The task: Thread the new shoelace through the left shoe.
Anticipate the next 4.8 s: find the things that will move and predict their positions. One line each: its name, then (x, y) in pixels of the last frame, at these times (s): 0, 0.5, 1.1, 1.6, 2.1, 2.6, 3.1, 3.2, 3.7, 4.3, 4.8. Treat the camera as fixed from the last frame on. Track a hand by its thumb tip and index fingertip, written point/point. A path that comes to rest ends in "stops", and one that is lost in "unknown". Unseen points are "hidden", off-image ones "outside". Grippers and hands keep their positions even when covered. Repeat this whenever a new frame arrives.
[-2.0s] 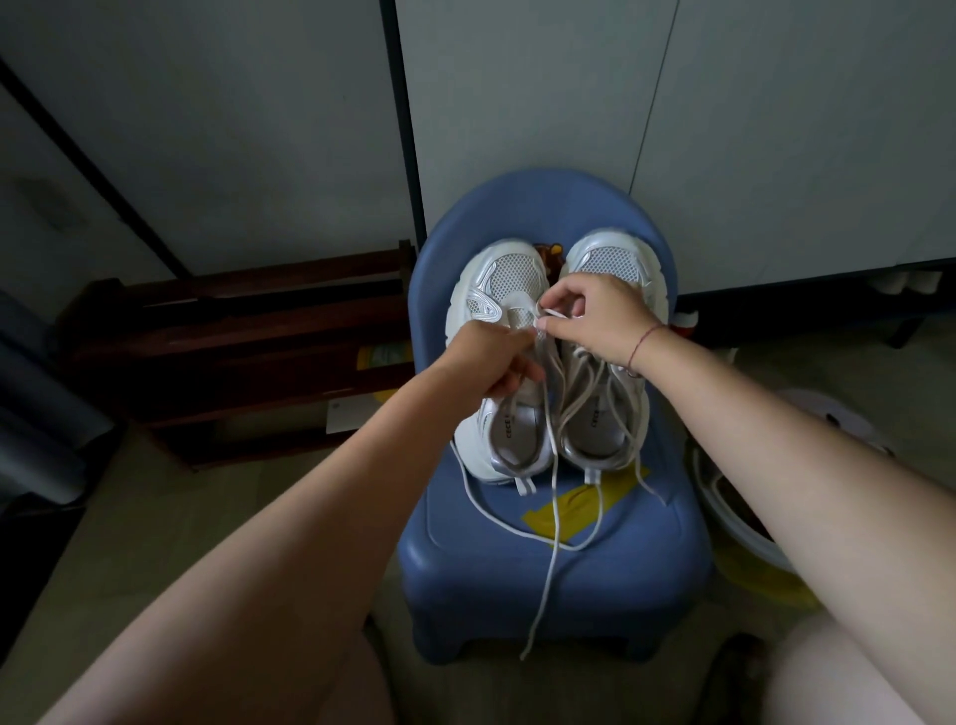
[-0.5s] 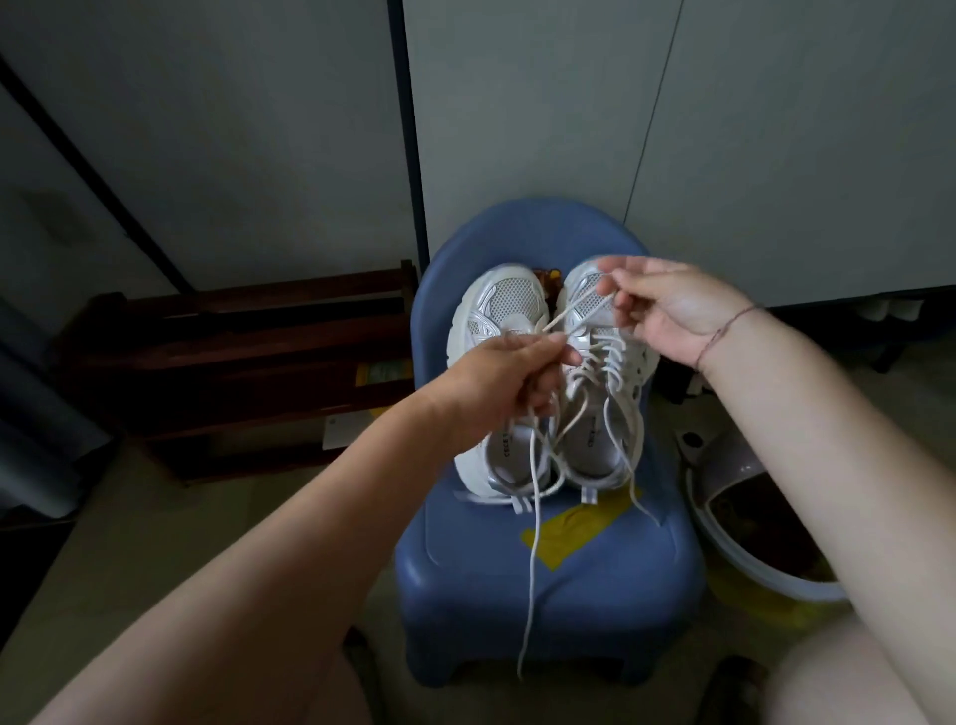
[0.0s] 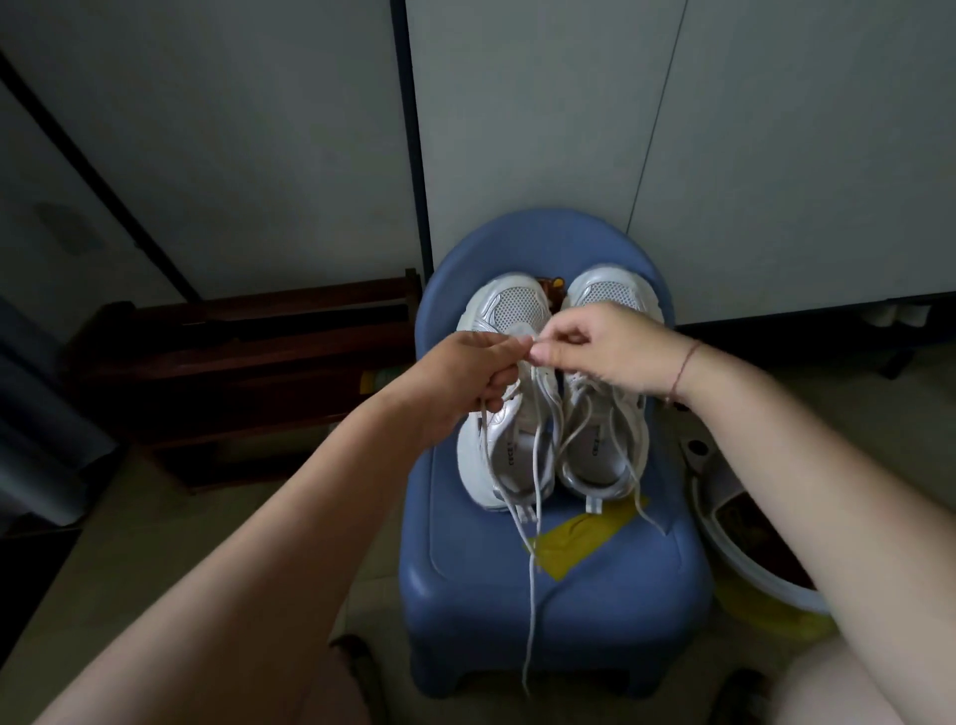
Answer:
white shoelace: (533, 356) (517, 350) (522, 315) (528, 312) stops
left hand: (526, 338)/(533, 366) (511, 332)/(522, 355) (470, 317)/(485, 322) (490, 334)/(486, 333) (490, 328)/(486, 334) (487, 326)/(476, 327) (487, 326)/(480, 324) (490, 326)/(483, 329) (485, 329)/(487, 339) (533, 367)/(491, 342) (485, 362)/(485, 357)
right hand: (528, 350)/(532, 362) (515, 341)/(504, 333) (559, 308)/(556, 319) (514, 345)/(501, 349) (515, 344)/(499, 347) (511, 349)/(497, 346) (512, 350)/(498, 347) (511, 350)/(499, 347) (510, 347)/(493, 347) (528, 362)/(495, 347) (522, 360)/(503, 352)

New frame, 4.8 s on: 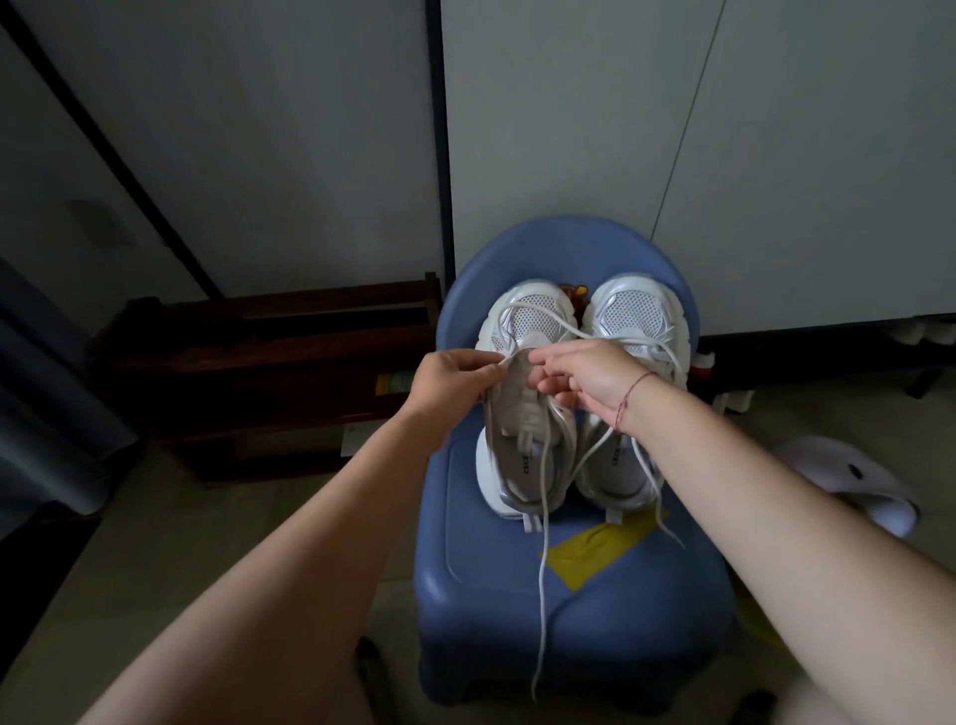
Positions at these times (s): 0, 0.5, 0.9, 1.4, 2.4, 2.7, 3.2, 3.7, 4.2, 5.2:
white shoelace: (556, 318) (558, 319) (557, 332) (560, 326) (538, 408) (530, 408) (519, 438) (533, 494) (534, 476) (537, 491)
left hand: (506, 367)/(506, 362) (504, 371)/(508, 370) (502, 366)/(506, 367) (505, 365)/(507, 366) (509, 368)/(513, 368) (511, 369)/(513, 368) (512, 365)/(512, 366) (514, 366)/(512, 365) (515, 366)/(515, 366) (545, 346)/(547, 344)
right hand: (544, 366)/(525, 358) (519, 363)/(519, 361) (523, 392)/(527, 401) (551, 376)/(537, 375) (536, 485)/(547, 507) (528, 421)/(515, 436) (519, 504)/(515, 512) (527, 484)/(537, 507) (522, 410)/(513, 430) (545, 457)/(546, 473)

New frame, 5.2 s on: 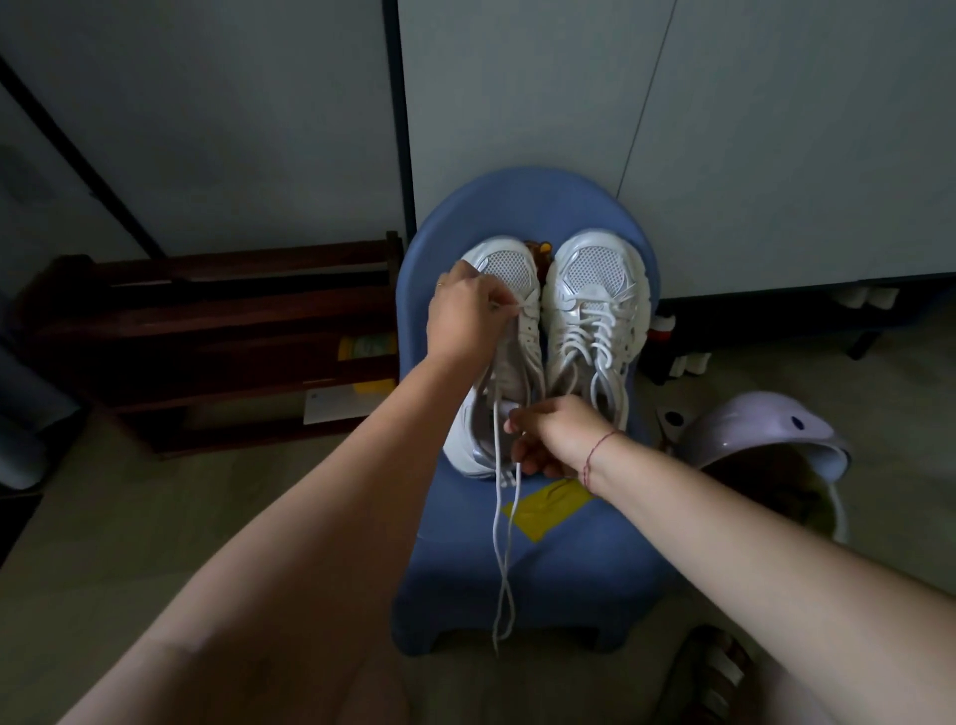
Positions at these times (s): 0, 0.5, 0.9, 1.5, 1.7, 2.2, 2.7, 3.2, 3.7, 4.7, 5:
white shoelace: (499, 448) (498, 448) (500, 449) (492, 468) (505, 457) (486, 458) (499, 471) (513, 456) (504, 445) (517, 435) (528, 422)
left hand: (508, 304)/(510, 302) (510, 281)/(516, 298) (493, 277)/(494, 287) (496, 265)/(498, 295) (495, 265)/(498, 296) (491, 266)/(497, 287) (491, 269)/(497, 287) (490, 269)/(500, 287) (486, 266)/(500, 288) (468, 259)/(491, 296) (504, 383)/(514, 399)
right hand: (507, 414)/(507, 430) (507, 426)/(501, 432) (494, 423)/(506, 440) (477, 463)/(491, 477) (504, 420)/(511, 431) (466, 450)/(475, 449) (483, 557)/(484, 562) (507, 421)/(501, 421) (474, 409)/(489, 424) (501, 433)/(517, 440) (519, 405)/(515, 420)

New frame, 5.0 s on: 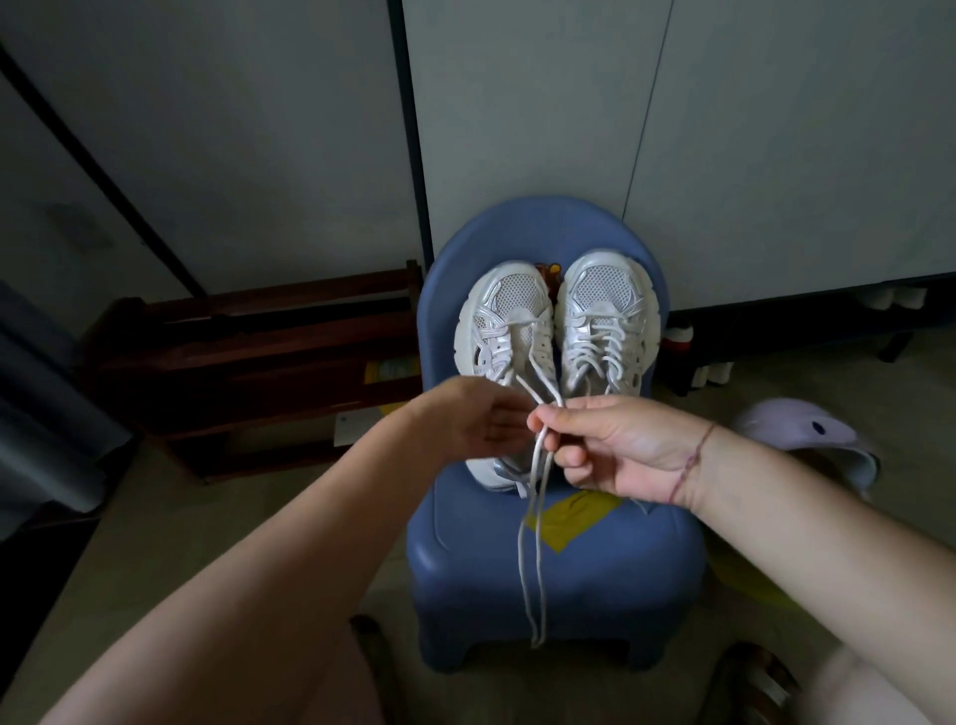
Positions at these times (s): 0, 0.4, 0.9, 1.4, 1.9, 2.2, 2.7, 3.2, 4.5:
white shoelace: (542, 433) (568, 435) (569, 404) (546, 331) (575, 323) (601, 326) (606, 320) (553, 324) (540, 323)
left hand: (520, 398)/(529, 413) (556, 378)/(576, 376) (518, 346)/(540, 347) (374, 314)/(393, 319) (597, 336)/(616, 362) (609, 369)/(634, 395) (546, 333)/(559, 362) (554, 338)/(566, 359) (527, 348)/(552, 336)
right hand: (532, 417)/(528, 431) (560, 407)/(556, 421) (572, 420)/(554, 435) (677, 341)/(685, 362) (658, 320)/(640, 315) (686, 326)/(670, 320) (677, 293)/(678, 311) (567, 334)/(561, 338) (551, 325)/(553, 331)

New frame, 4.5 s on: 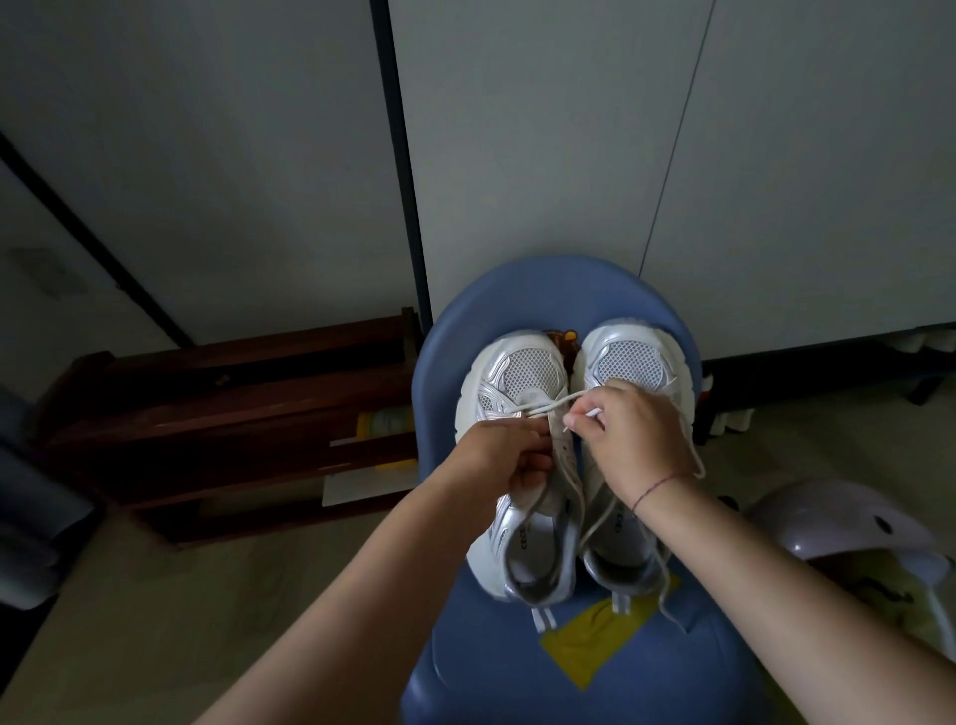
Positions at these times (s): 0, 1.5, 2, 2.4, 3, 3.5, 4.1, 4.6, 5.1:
white shoelace: (556, 404) (572, 407) (563, 413) (563, 411) (564, 483) (560, 432) (570, 495) (561, 457) (565, 456)
left hand: (542, 439)/(572, 428) (541, 470)/(546, 477) (548, 487)/(533, 504) (560, 446)/(565, 468) (564, 653)/(555, 669) (558, 444)/(560, 450) (578, 636)/(578, 648) (559, 445)/(563, 453) (567, 447)/(566, 452)
right hand: (569, 407)/(571, 413) (569, 447)/(579, 453) stops

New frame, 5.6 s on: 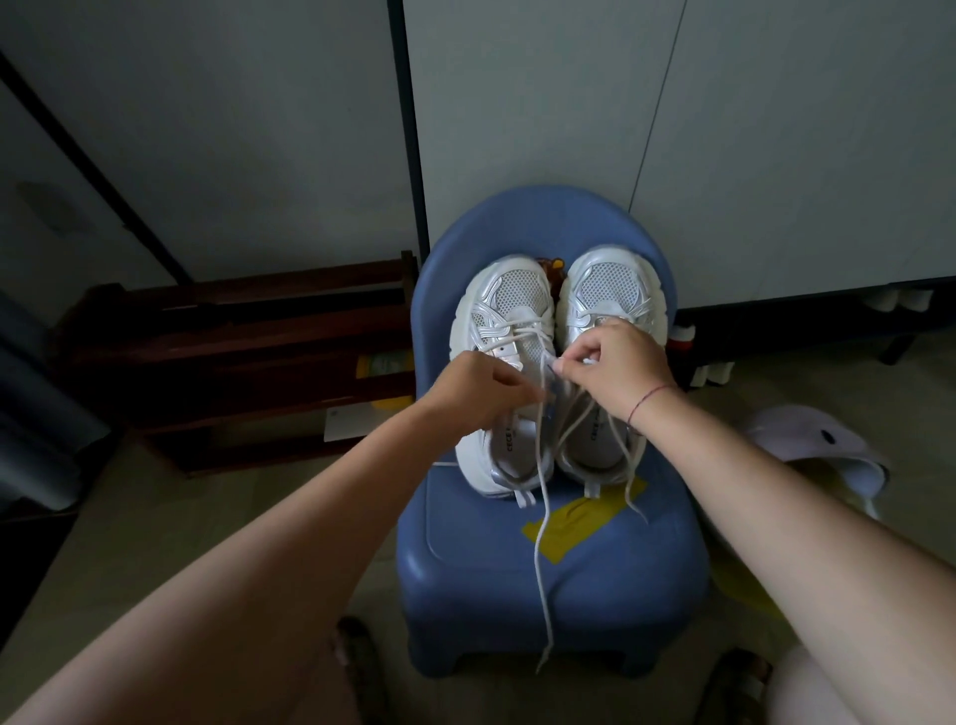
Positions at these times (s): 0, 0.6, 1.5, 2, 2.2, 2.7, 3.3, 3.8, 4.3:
white shoelace: (541, 386) (532, 371) (523, 331) (515, 343) (538, 312) (528, 330) (551, 301) stops
left hand: (536, 389)/(529, 401) (480, 368)/(466, 386) (487, 320)/(487, 355) (499, 322)/(502, 355) (495, 317)/(500, 352) (512, 324)/(525, 355) (464, 318)/(467, 321) (488, 348)/(482, 333) (490, 342)/(477, 326)
right hand: (548, 358)/(560, 370) (538, 363)/(560, 374) (530, 331)/(532, 337) (502, 346)/(497, 337) (605, 277)/(600, 289) (536, 319)/(530, 329) (540, 348)/(517, 343) (521, 362)/(496, 347) (519, 360)/(492, 341)

